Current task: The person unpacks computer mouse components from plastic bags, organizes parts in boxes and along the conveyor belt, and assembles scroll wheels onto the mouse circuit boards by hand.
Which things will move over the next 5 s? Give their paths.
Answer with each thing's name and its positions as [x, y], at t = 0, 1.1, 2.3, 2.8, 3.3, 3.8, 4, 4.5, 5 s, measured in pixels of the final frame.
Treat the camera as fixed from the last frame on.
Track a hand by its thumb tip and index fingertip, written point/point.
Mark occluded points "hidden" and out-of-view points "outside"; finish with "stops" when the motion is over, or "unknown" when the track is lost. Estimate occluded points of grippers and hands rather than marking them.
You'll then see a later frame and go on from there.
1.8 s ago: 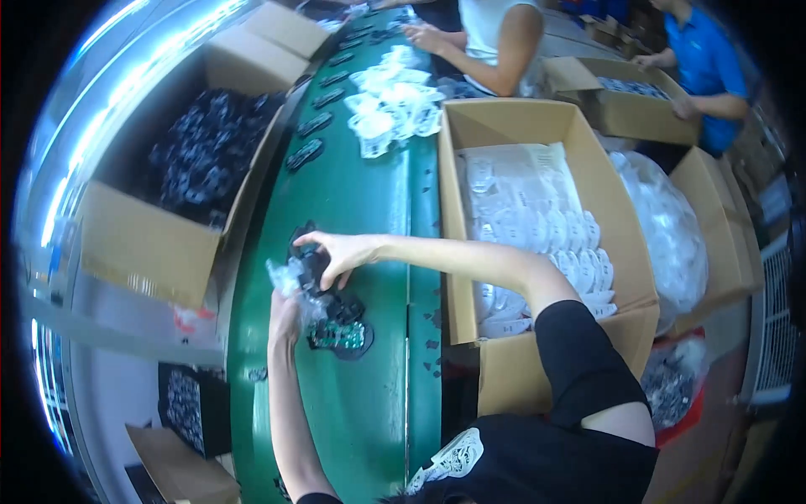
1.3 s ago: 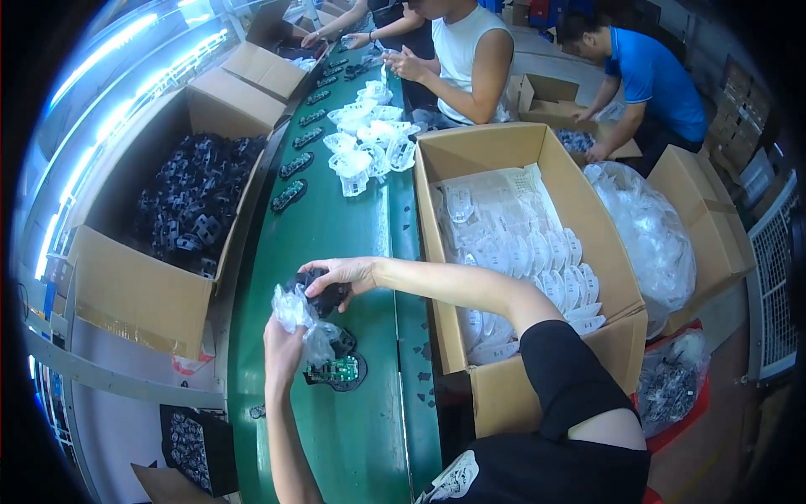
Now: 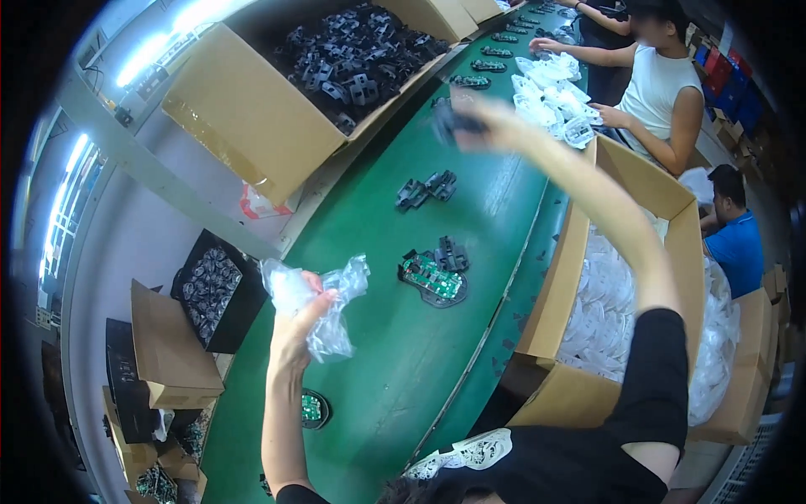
small clear plastic bag: [320, 302] [297, 335] [292, 340] [386, 327] [529, 370] [554, 364] [506, 366] [537, 367] [562, 364]
small bunch of black plastic parts: [426, 190] [432, 174] hidden hidden hidden hidden hidden hidden hidden
small bunch of black plastic parts: [451, 255] [451, 255] [473, 159] hidden hidden hidden hidden hidden hidden
large plastic sack of empty bags: [713, 334] [713, 334] [713, 334] [713, 334] [713, 334] [697, 345] [686, 350] [661, 350] [694, 344]
left hand: [324, 291]/[316, 284] [301, 320]/[290, 308] [299, 335]/[290, 308] [408, 321]/[395, 273] [547, 359]/[536, 334] [572, 354]/[548, 328] [515, 335]/[506, 316] [551, 352]/[523, 331] [577, 343]/[557, 335]
right hand: [455, 108]/[446, 105] [425, 171]/[425, 161] [429, 159]/[431, 152] [599, 295]/[601, 244] [681, 349]/[694, 343] [684, 324]/[692, 317] [673, 353]/[679, 349] [635, 406]/[640, 398] [678, 355]/[679, 352]

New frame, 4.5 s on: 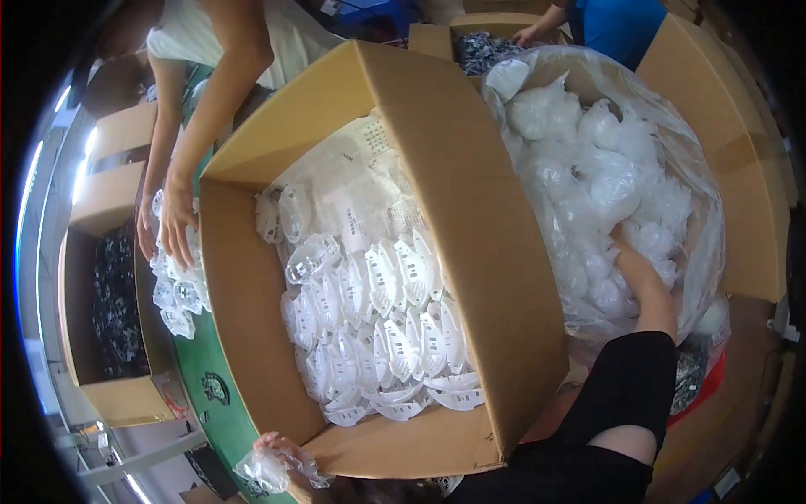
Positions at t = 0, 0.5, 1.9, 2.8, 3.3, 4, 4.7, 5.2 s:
small clear plastic bag: [277, 467] [285, 463] [282, 466] [282, 459] [282, 461] [309, 447] [290, 457] [282, 457]
large plastic sack of empty bags: [604, 189] [616, 193] [613, 199] [620, 190] [614, 209] [633, 176] [630, 199] [623, 234]
left hand: [272, 456]/[262, 438] [278, 446]/[282, 431] [270, 446]/[277, 430] [255, 437]/[266, 427] [272, 445]/[273, 427] [309, 445]/[307, 427] [297, 448]/[305, 429] [284, 455]/[296, 425]
right hand: [627, 265]/[628, 251] [615, 208]/[615, 198] [611, 168]/[615, 149] [538, 270]/[535, 267] [711, 227]/[713, 216] [633, 245]/[627, 230] [588, 235]/[596, 223] [589, 355]/[584, 342]

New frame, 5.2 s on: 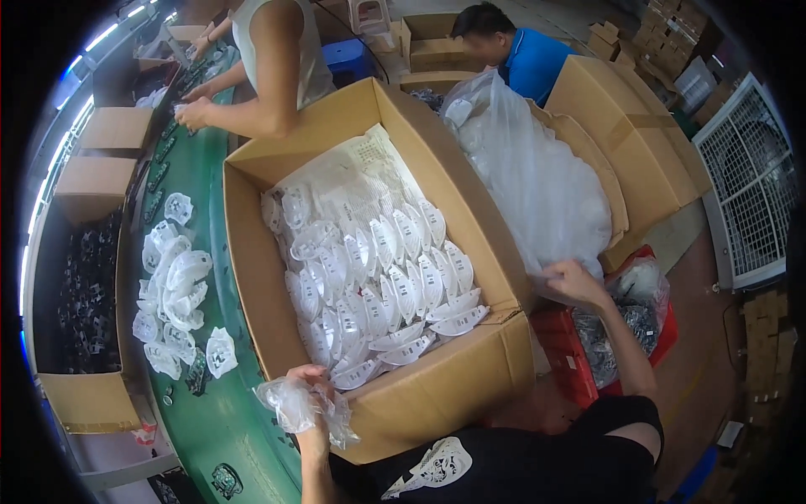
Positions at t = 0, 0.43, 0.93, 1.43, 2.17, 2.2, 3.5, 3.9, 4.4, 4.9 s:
small clear plastic bag: [302, 406] [301, 404] [301, 405] [304, 408] [306, 410] [306, 410] [245, 442] [228, 502] outside [225, 444]
large plastic sack of empty bags: [539, 183] [536, 199] [534, 207] [533, 192] [542, 200] [542, 200] [531, 181] stops
left hand: [311, 388]/[313, 372] [308, 383]/[312, 371] [304, 381]/[311, 371] [301, 382]/[315, 374] [309, 383]/[314, 372] [309, 382]/[313, 371] [242, 430]/[249, 403] [207, 489]/[238, 475] [226, 502]/[219, 494] [227, 448]/[205, 424]
right hand: [544, 286]/[537, 280] [536, 324]/[536, 321] [510, 164]/[521, 157] [467, 169]/[458, 164] [494, 252]/[482, 244] [496, 252]/[483, 245] [569, 214]/[558, 200] [365, 398]/[337, 383] [184, 387]/[156, 373] [179, 378]/[176, 374]

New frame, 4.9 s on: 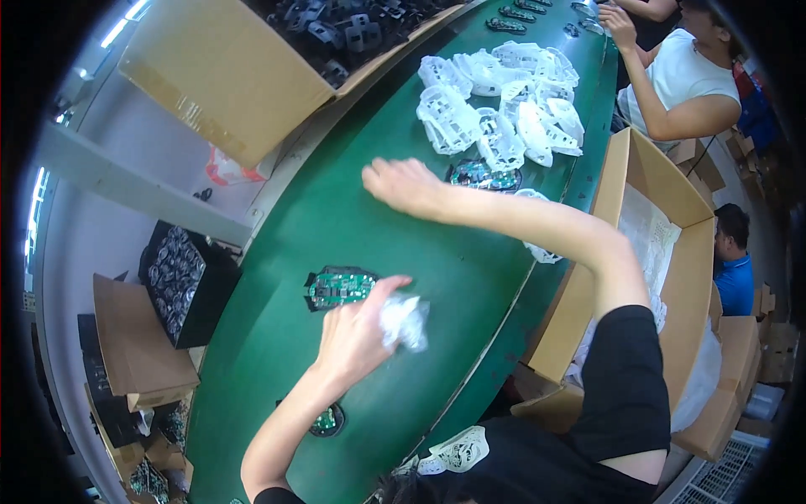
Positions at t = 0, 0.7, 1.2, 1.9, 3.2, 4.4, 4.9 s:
small clear plastic bag: [403, 323] [446, 238] [402, 370] [329, 412] [418, 384] [375, 370] [372, 364]
white plastic mouse shell: [539, 227] [525, 213] [499, 173] [520, 140] stops
mouse base with green circuit board: [485, 178] [454, 215] [405, 332] [426, 288] stops
left hand: [395, 326]/[401, 281] [415, 241]/[437, 205] [373, 363]/[398, 332] [356, 405]/[333, 354] [429, 402]/[441, 377] [355, 320]/[374, 295] [386, 401]/[397, 361]
right hand: [372, 186]/[374, 180] [531, 249]/[522, 209] [499, 207]/[490, 182] [387, 288]/[392, 276] [413, 360]/[435, 343] [400, 423]/[417, 424] [391, 377]/[408, 379]

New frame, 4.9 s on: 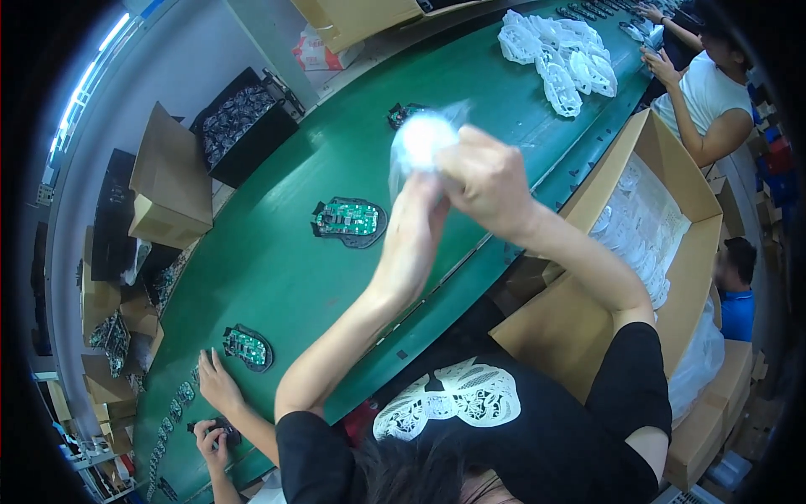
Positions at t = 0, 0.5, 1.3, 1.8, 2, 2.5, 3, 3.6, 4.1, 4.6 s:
small clear plastic bag: [426, 146] [454, 198] [541, 218] [727, 345] [687, 317] hidden hidden hidden hidden hidden
large plastic sack of empty bags: [696, 363] [696, 363] [696, 363] [696, 363] [696, 363] [680, 355] [684, 358] [673, 366] [668, 362] [683, 360]
left hand: [429, 177]/[445, 157] [477, 233]/[458, 139] [542, 214]/[567, 183] [610, 330]/[630, 287] [554, 235]/[554, 209] [481, 201]/[461, 176] [476, 203]/[465, 179] [477, 198]/[462, 175] [475, 225]/[458, 207] [459, 230]/[440, 205]
right hand: [434, 173]/[450, 174] [438, 207]/[449, 189] [543, 241]/[567, 204] [726, 347]/[726, 345] [689, 319]/[688, 322] [627, 344]/[623, 341] [630, 355]/[625, 352] [649, 316]/[649, 312] [644, 318]/[641, 312] [639, 326]/[635, 315]

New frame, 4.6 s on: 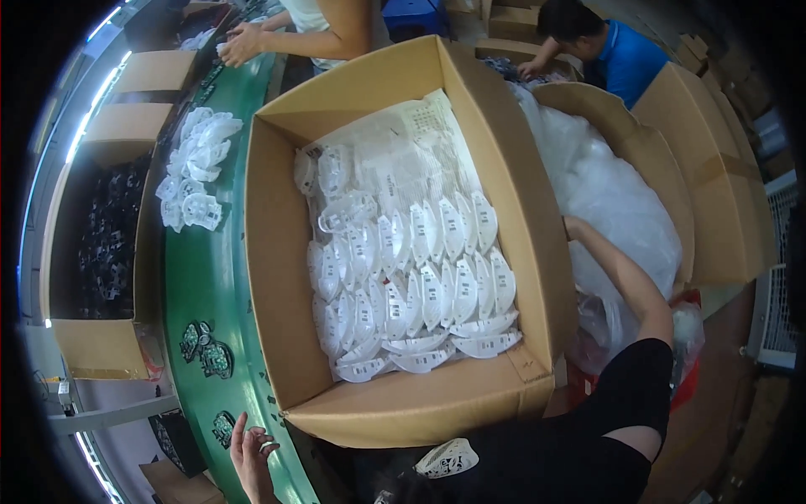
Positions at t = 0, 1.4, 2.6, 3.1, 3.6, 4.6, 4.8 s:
mouse base with green circuit board: [215, 358] [215, 358] [212, 404] [197, 416] stops
mouse base with green circuit board: [190, 340] [190, 340] [190, 340] [194, 302] [259, 425] [255, 422] [252, 423]
mouse scroll wheel: hidden hidden hidden [199, 342] [235, 386] [241, 427] [233, 420]
left hand: [244, 433]/[237, 416] [241, 401]/[219, 382] [243, 413]/[227, 399] [206, 312]/[185, 300] [272, 452]/[253, 433] [275, 453]/[249, 433] [271, 452]/[246, 431]
right hand: [528, 233]/[516, 225] [203, 309]/[196, 285] [212, 373]/[199, 364] [199, 356]/[199, 340] [238, 387]/[228, 391] [247, 433]/[234, 422] [237, 425]/[234, 420]

